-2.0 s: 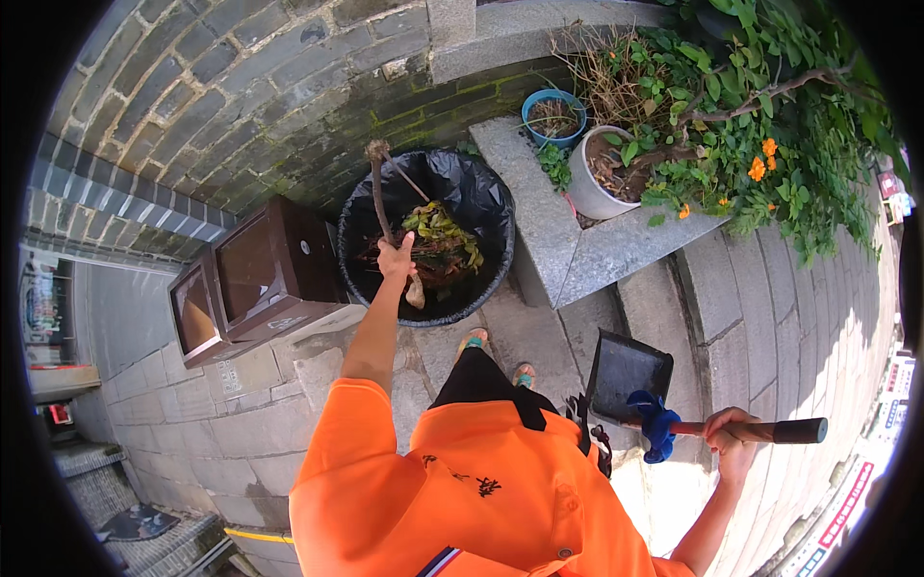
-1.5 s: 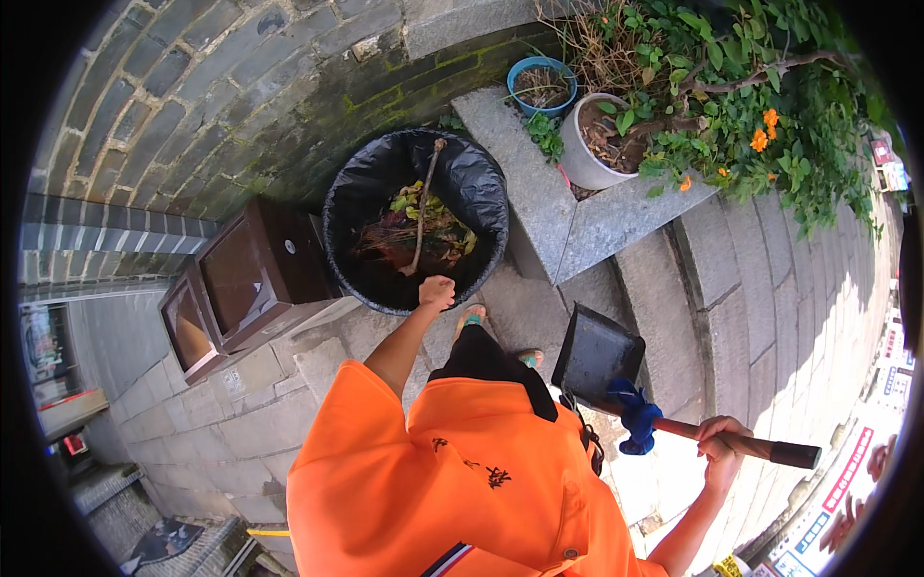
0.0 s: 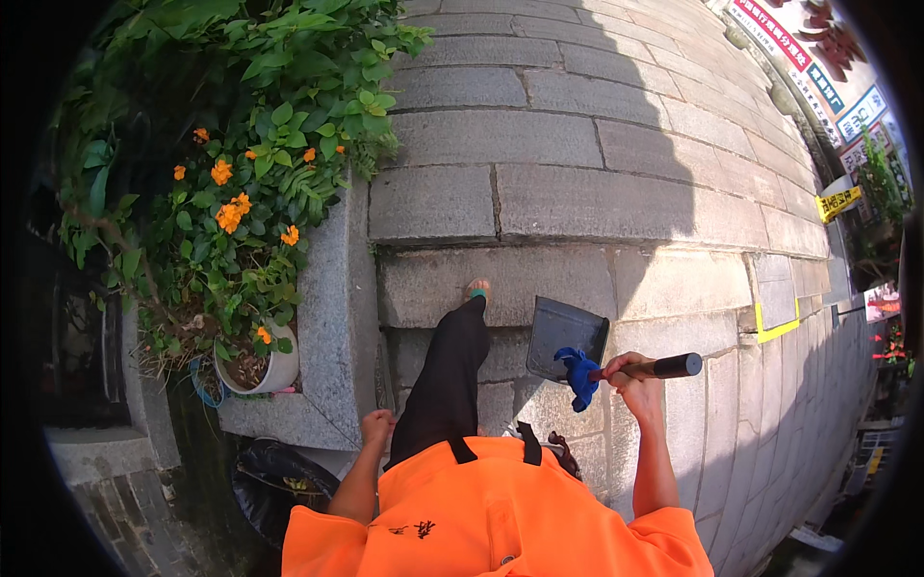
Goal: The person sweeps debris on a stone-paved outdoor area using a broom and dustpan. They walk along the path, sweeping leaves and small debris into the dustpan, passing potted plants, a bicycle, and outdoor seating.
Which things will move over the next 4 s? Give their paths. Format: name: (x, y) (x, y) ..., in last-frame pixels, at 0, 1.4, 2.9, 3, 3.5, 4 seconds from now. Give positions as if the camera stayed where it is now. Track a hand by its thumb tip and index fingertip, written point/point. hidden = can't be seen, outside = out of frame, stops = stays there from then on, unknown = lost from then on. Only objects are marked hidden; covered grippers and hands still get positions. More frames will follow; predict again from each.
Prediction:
black long-handled dustpan with blue cloth tied on: (572, 351) outside outside outside outside outside
left hand: (387, 413)/(391, 413) outside outside outside outside outside
right hand: (617, 381)/(614, 374) outside outside outside outside outside

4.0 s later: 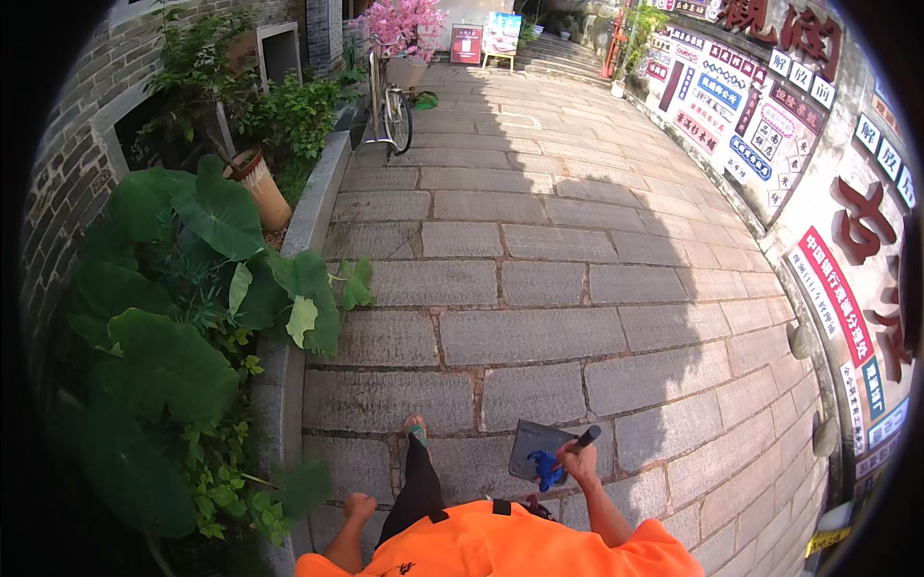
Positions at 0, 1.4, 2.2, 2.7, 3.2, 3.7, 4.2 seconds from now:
black long-handled dustpan with blue cloth tied on: (543, 456) (504, 181) (506, 117) (506, 98) (507, 85) (493, 55) (473, 48)
left hand: (370, 501)/(368, 504) (414, 188)/(414, 191) (446, 123)/(446, 125) (455, 99)/(455, 101) (477, 75)/(476, 77) (494, 51)/(494, 50) (476, 48)/(475, 49)
right hand: (564, 455)/(562, 454) (519, 181)/(520, 180) (513, 116)/(515, 116) (513, 96)/(514, 97) (511, 84)/(512, 85) (494, 61)/(495, 62) (477, 53)/(476, 53)

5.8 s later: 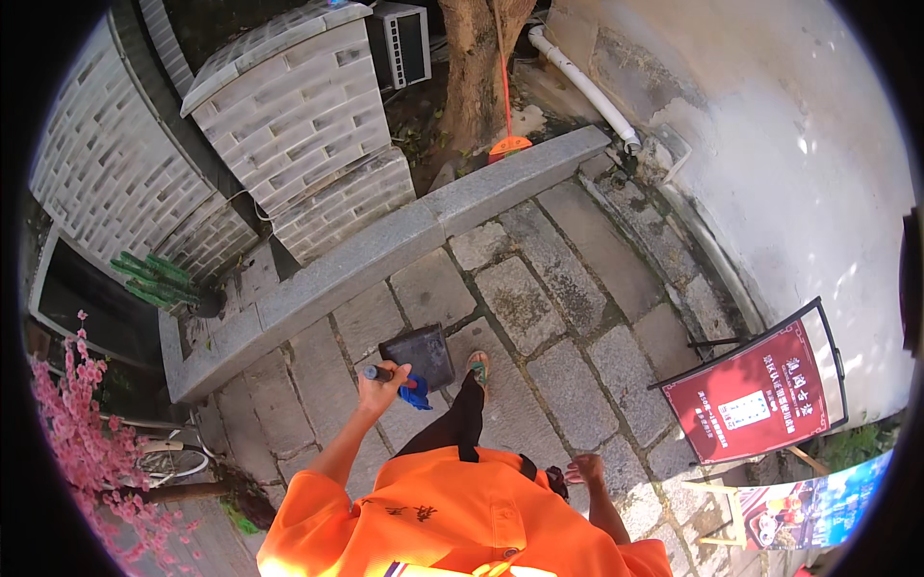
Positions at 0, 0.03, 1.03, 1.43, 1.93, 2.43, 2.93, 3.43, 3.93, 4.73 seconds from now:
black long-handled dustpan with blue cloth tied on: (417, 365) (421, 351) (465, 133) (452, 126) (470, 118) (520, 130) (564, 191) (630, 301) (677, 424) (660, 538)
orange broom with red and green bristles: (507, 98) (507, 98) (507, 98) (507, 98) (494, 87) (488, 84) (466, 142) (436, 233) (424, 427) (556, 521)
left hand: (404, 366)/(398, 379) (412, 352)/(405, 366) (460, 141)/(458, 150) (458, 122)/(457, 135) (481, 111)/(484, 123) (514, 125)/(520, 135) (555, 178)/(563, 186) (618, 282)/(620, 281) (670, 411)/(676, 402) (658, 530)/(663, 523)
right hand: (573, 456)/(568, 458) (578, 446)/(572, 448) (562, 173)/(561, 176) (520, 83)/(514, 79) (499, 36)/(497, 35) (496, 40)/(487, 34) (477, 104)/(469, 104) (489, 212)/(485, 214) (471, 364)/(472, 364) (602, 560)/(598, 560)

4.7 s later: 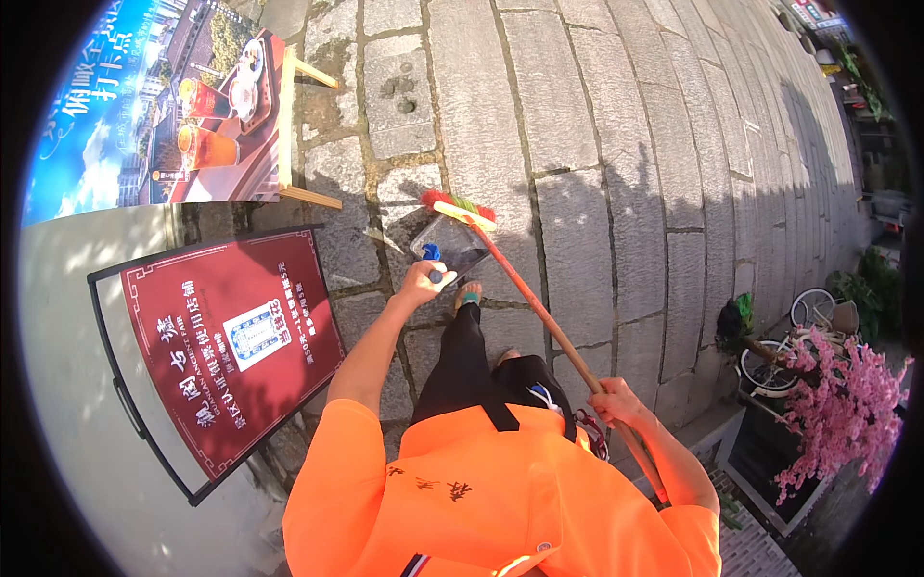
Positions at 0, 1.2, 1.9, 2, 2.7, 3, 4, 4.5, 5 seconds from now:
black long-handled dustpan with blue cloth tied on: (448, 248) outside outside hidden hidden hidden hidden hidden hidden
orange broom with red and green bristles: (537, 307) (498, 23) outside outside outside outside hidden hidden hidden
left hand: (452, 274)/(438, 280) outside outside unknown
right hand: (593, 401)/(596, 402) (537, 33)/(544, 40) outside outside outside unknown

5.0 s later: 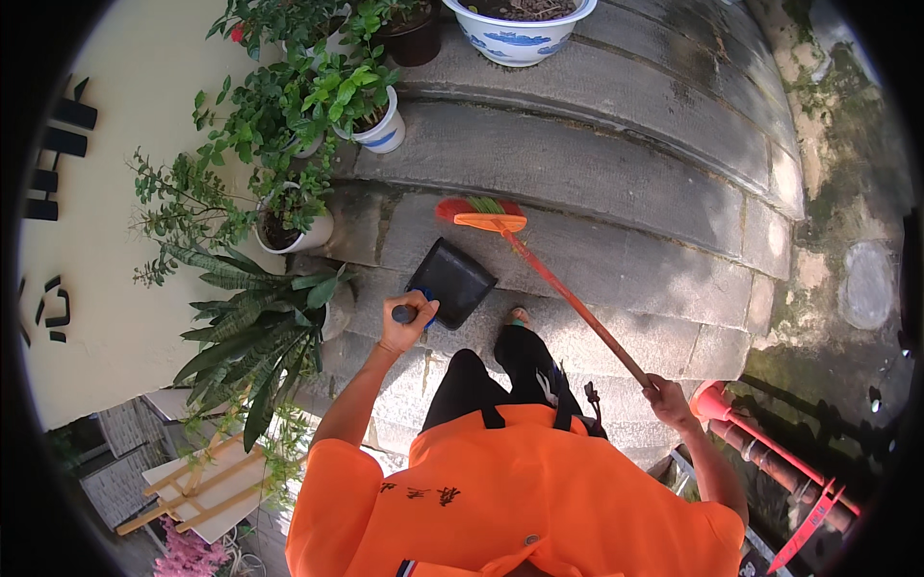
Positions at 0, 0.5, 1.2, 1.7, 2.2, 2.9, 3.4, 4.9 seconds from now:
black long-handled dustpan with blue cloth tied on: (449, 286) (463, 234) (434, 203) (430, 141) (539, 122) (668, 128) (749, 170) (765, 277)
orange broom with red and green bristles: (573, 301) (575, 329) (605, 283) (523, 257) (688, 276) (696, 229) (785, 318) (747, 373)
left hand: (435, 304)/(423, 316) (460, 246)/(444, 250) (403, 178)/(392, 198) (428, 86)/(409, 102) (505, 76)/(484, 90) (636, 95)/(625, 97) (732, 156)/(716, 145) (742, 254)/(736, 248)
right hand: (646, 390)/(646, 383) (599, 430)/(602, 420) (618, 425)/(622, 411) (553, 368)/(557, 355) (677, 390)/(679, 377) (719, 334)/(712, 318) (767, 380)/(761, 377) (726, 493)/(720, 480)

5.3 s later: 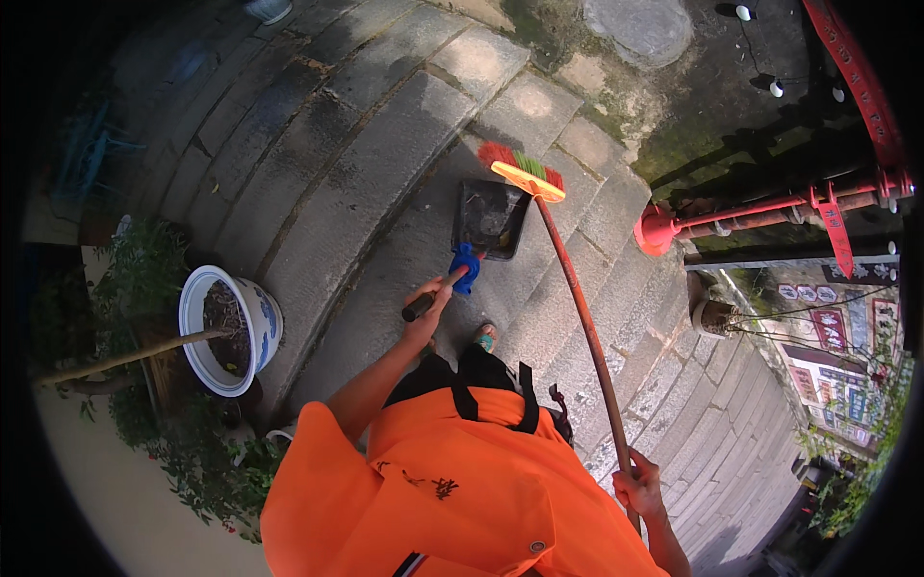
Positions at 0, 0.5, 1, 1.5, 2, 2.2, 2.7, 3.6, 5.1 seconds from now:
black long-handled dustpan with blue cloth tied on: (487, 228) (364, 204) (298, 219) (258, 207) (252, 222) (253, 217) (206, 189) (165, 181) (121, 129)
orange broom with red and green bristles: (583, 310) (523, 277) (464, 234) (433, 122) (317, 193) (291, 156) (278, 84) (182, 88) (141, 62)
left hand: (448, 290)/(447, 293) (347, 252)/(351, 260) (281, 267)/(289, 276) (234, 265)/(235, 268) (234, 259)/(236, 259) (237, 263)/(239, 264) (190, 235)/(194, 238) (160, 199)/(163, 201) (119, 134)/(121, 136)
right hand: (617, 476)/(620, 449) (627, 432)/(626, 401) (604, 357)/(593, 327) (528, 191)/(519, 176) (416, 180)/(410, 191) (405, 116)/(396, 132) (351, 60)/(351, 68) (205, 17)/(207, 25) (149, 42)/(153, 43)

